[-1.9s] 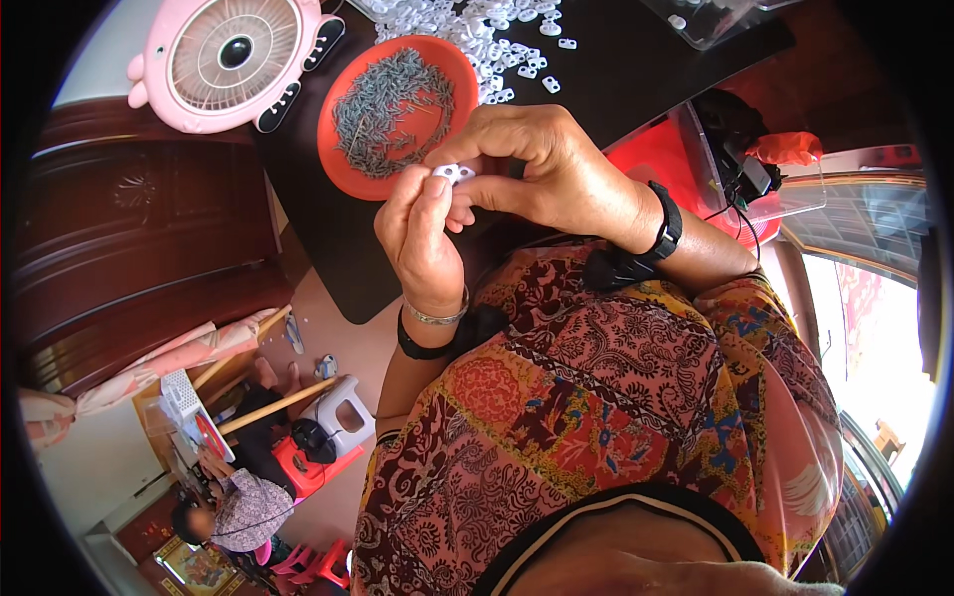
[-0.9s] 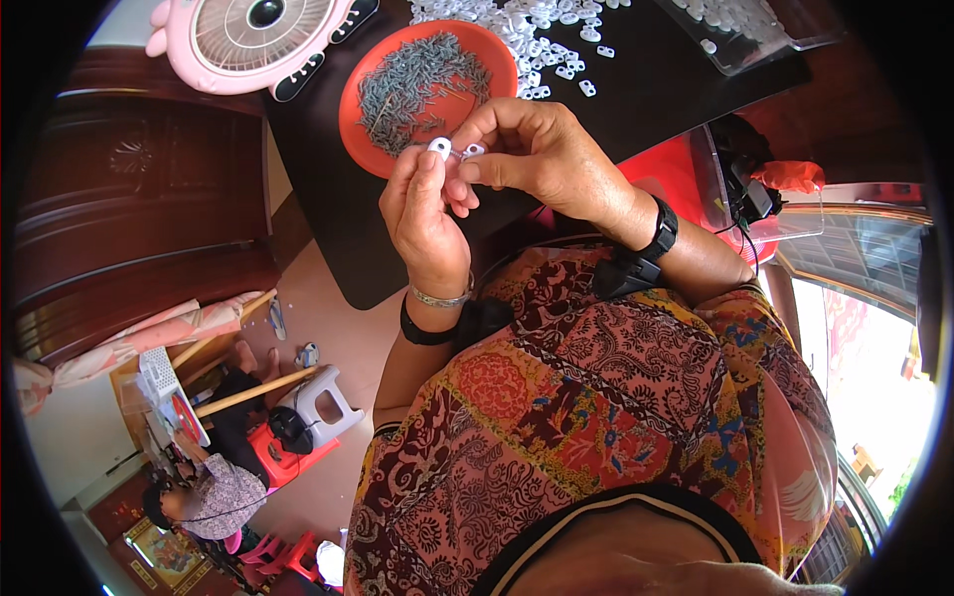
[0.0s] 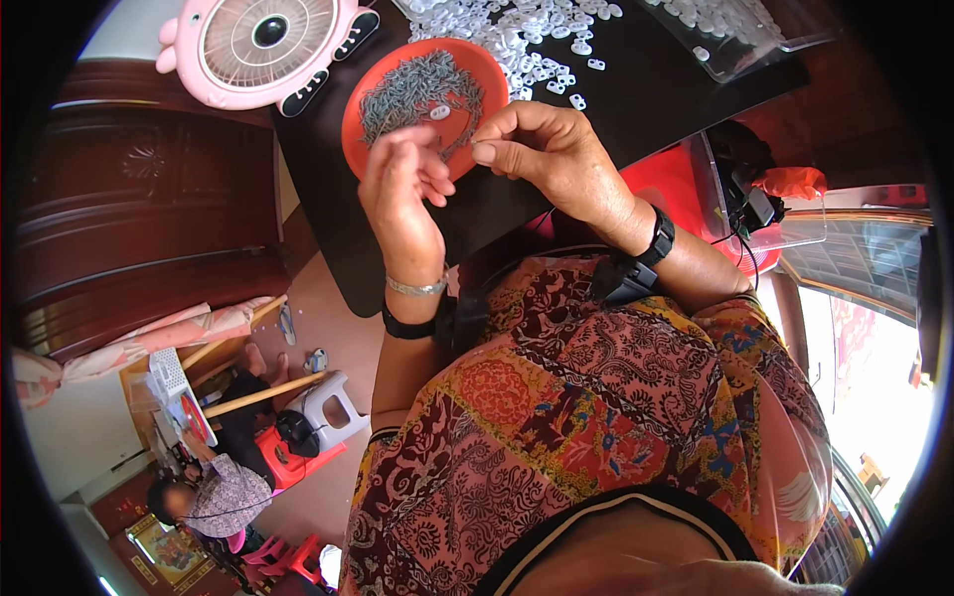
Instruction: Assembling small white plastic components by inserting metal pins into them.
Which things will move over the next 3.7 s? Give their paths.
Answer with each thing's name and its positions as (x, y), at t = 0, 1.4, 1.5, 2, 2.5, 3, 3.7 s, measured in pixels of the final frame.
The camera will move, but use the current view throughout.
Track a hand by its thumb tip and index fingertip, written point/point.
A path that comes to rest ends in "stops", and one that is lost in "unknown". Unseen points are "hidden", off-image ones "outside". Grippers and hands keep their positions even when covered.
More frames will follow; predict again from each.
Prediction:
small white two-hole plastic piece: hidden hidden (468, 165) (466, 172) (478, 182) (476, 184) (485, 189)
small grey metal pin: (468, 143) (463, 152) (471, 141) (476, 174) hidden hidden hidden
left hand: (397, 138)/(429, 132) (457, 162)/(486, 143) (454, 165)/(473, 169) (468, 173)/(471, 186) (470, 182)/(479, 196) (473, 186)/(474, 197) (482, 193)/(480, 209)
right hand: (479, 152)/(477, 147) (472, 155)/(468, 157) (487, 140)/(481, 143) (497, 180)/(500, 167) (498, 195)/(503, 183) (497, 172)/(500, 164) (491, 181)/(494, 180)

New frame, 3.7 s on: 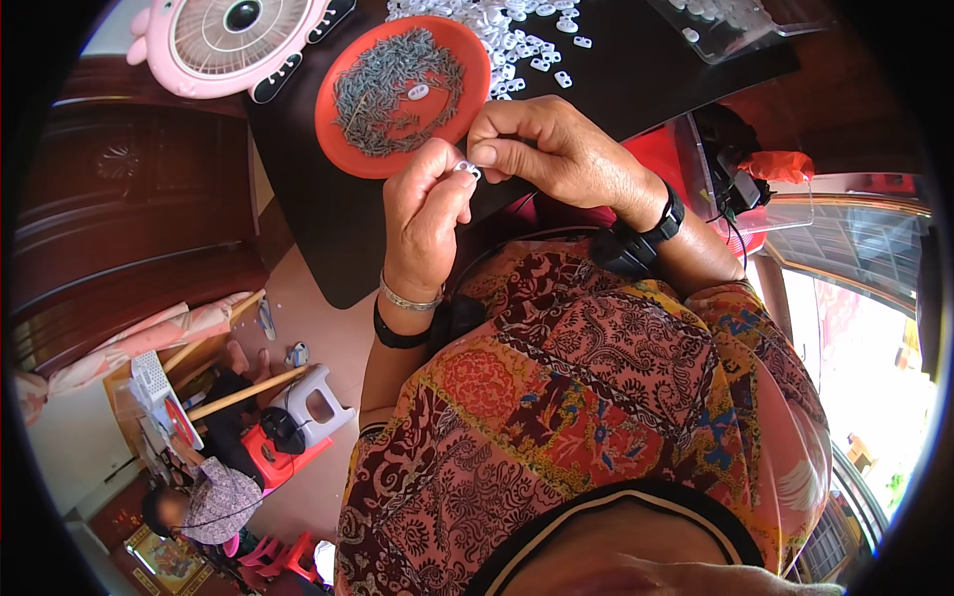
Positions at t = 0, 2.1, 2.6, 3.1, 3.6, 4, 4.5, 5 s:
small white two-hole plastic piece: (417, 91) (417, 91) (417, 85) (418, 79) (436, 113) (414, 110) (423, 109) (429, 109)
small white two-hole plastic piece: (468, 170) (425, 167) (413, 164) (408, 146) (423, 131) (392, 126) (418, 138) (415, 135)
small grey metal pin: hidden (427, 156) (415, 153) (409, 136) (421, 122) (388, 116) (419, 125) (414, 125)
left hand: (465, 173)/(462, 191) (420, 168)/(429, 185) (409, 166)/(419, 181) (400, 149)/(417, 156) (407, 134)/(426, 143) (378, 131)/(401, 136) (409, 140)/(421, 153) (405, 141)/(419, 151)
right hand: (475, 160)/(477, 160) (449, 79)/(451, 69) (438, 75)/(434, 68) (426, 68)/(404, 71) (452, 114)/(421, 103) (424, 105)/(410, 106) (438, 99)/(428, 98) (446, 94)/(432, 97)

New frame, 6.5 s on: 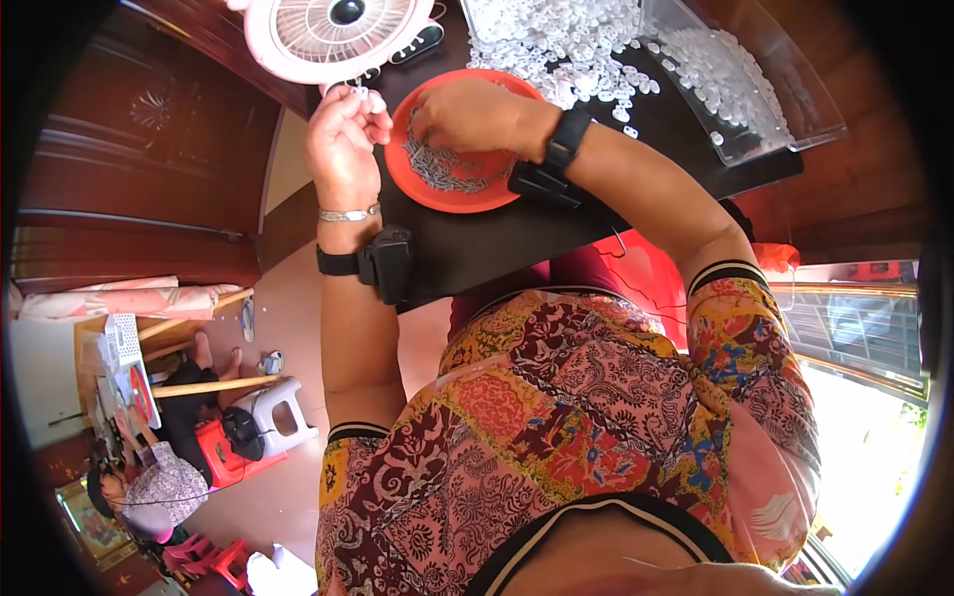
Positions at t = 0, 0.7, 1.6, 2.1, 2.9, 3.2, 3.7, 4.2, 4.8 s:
small white two-hole plastic piece: hidden hidden hidden hidden hidden (525, 157) (511, 149) (452, 120) (446, 118)
small white two-hole plastic piece: (361, 94) (392, 122) (422, 141) (420, 136) (411, 128) (410, 126) (415, 125) (437, 128) (425, 125)
left hand: (350, 95)/(361, 101) (378, 120)/(384, 132) (412, 133)/(421, 147) (405, 131)/(420, 143) (405, 130)/(415, 138) (401, 128)/(410, 136) (407, 125)/(416, 137) (428, 129)/(444, 140) (413, 127)/(429, 140)
right hand: (436, 141)/(421, 133) (448, 150)/(444, 145) (457, 162)/(457, 163) (462, 135)/(460, 123) (467, 130)/(478, 125) (517, 116)/(516, 107) (516, 152)/(507, 142) (462, 117)/(443, 116) (461, 127)/(441, 114)

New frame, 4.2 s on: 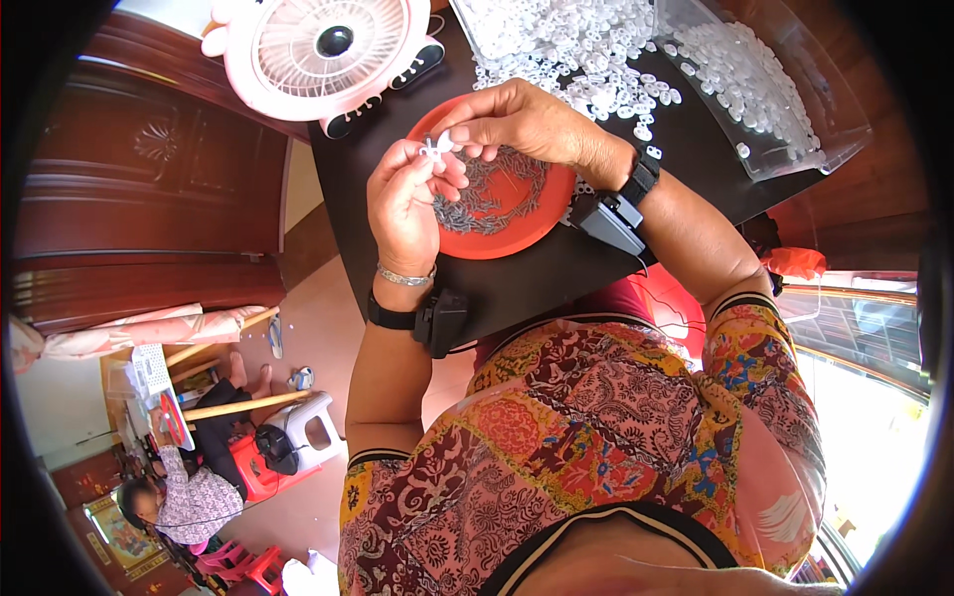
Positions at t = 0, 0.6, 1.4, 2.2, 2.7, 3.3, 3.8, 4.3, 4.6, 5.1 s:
small white two-hole plastic piece: (429, 152) (416, 151) (436, 152) (447, 157) (448, 158) (449, 159) stops
small grey metal pin: (428, 142) (412, 142) hidden (448, 147) (448, 149) (449, 151) (449, 151) (449, 153) hidden hidden
left hand: (420, 154)/(438, 163) (405, 154)/(422, 165) (423, 156)/(445, 164) (438, 158)/(446, 175) (438, 159)/(447, 176) (441, 161)/(447, 178) (440, 162)/(446, 178) (439, 159)/(447, 176) (434, 168)/(444, 169) (409, 162)/(410, 177)
right hand: (453, 138)/(435, 137) (454, 148)/(433, 135) (455, 157)/(447, 156) (458, 129)/(439, 125) (457, 136)/(440, 132) (458, 137)/(441, 132) (458, 136)/(443, 136) (459, 136)/(444, 139) (459, 142)/(440, 143) (408, 149)/(396, 144)

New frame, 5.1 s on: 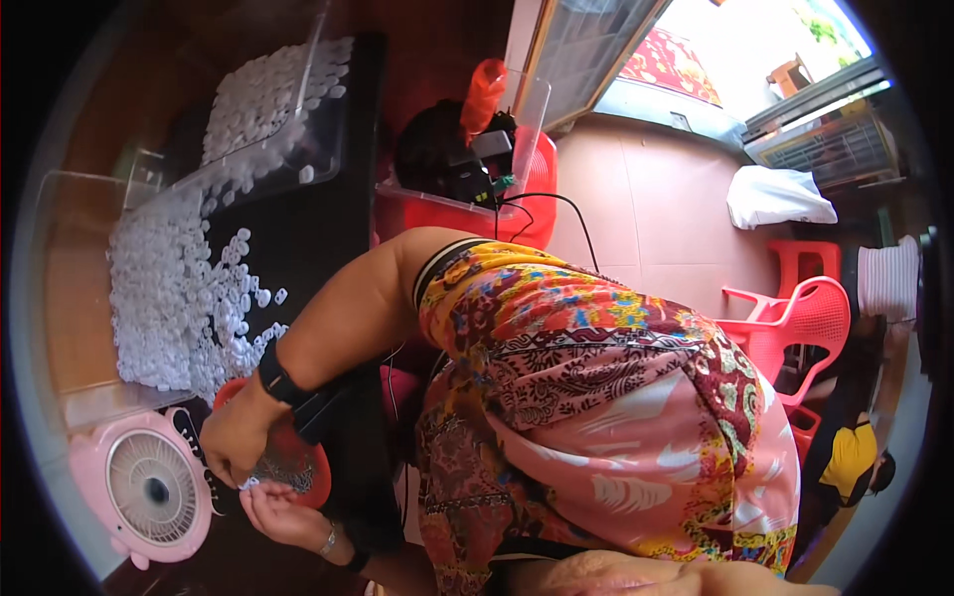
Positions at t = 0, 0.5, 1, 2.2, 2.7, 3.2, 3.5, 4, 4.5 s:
small white two-hole plastic piece: (251, 473) (254, 481) (243, 487) (238, 487) (237, 485) (236, 483) (239, 485) (243, 489) (246, 488)
small white two-hole plastic piece: (259, 472) (257, 477) (255, 483) stops

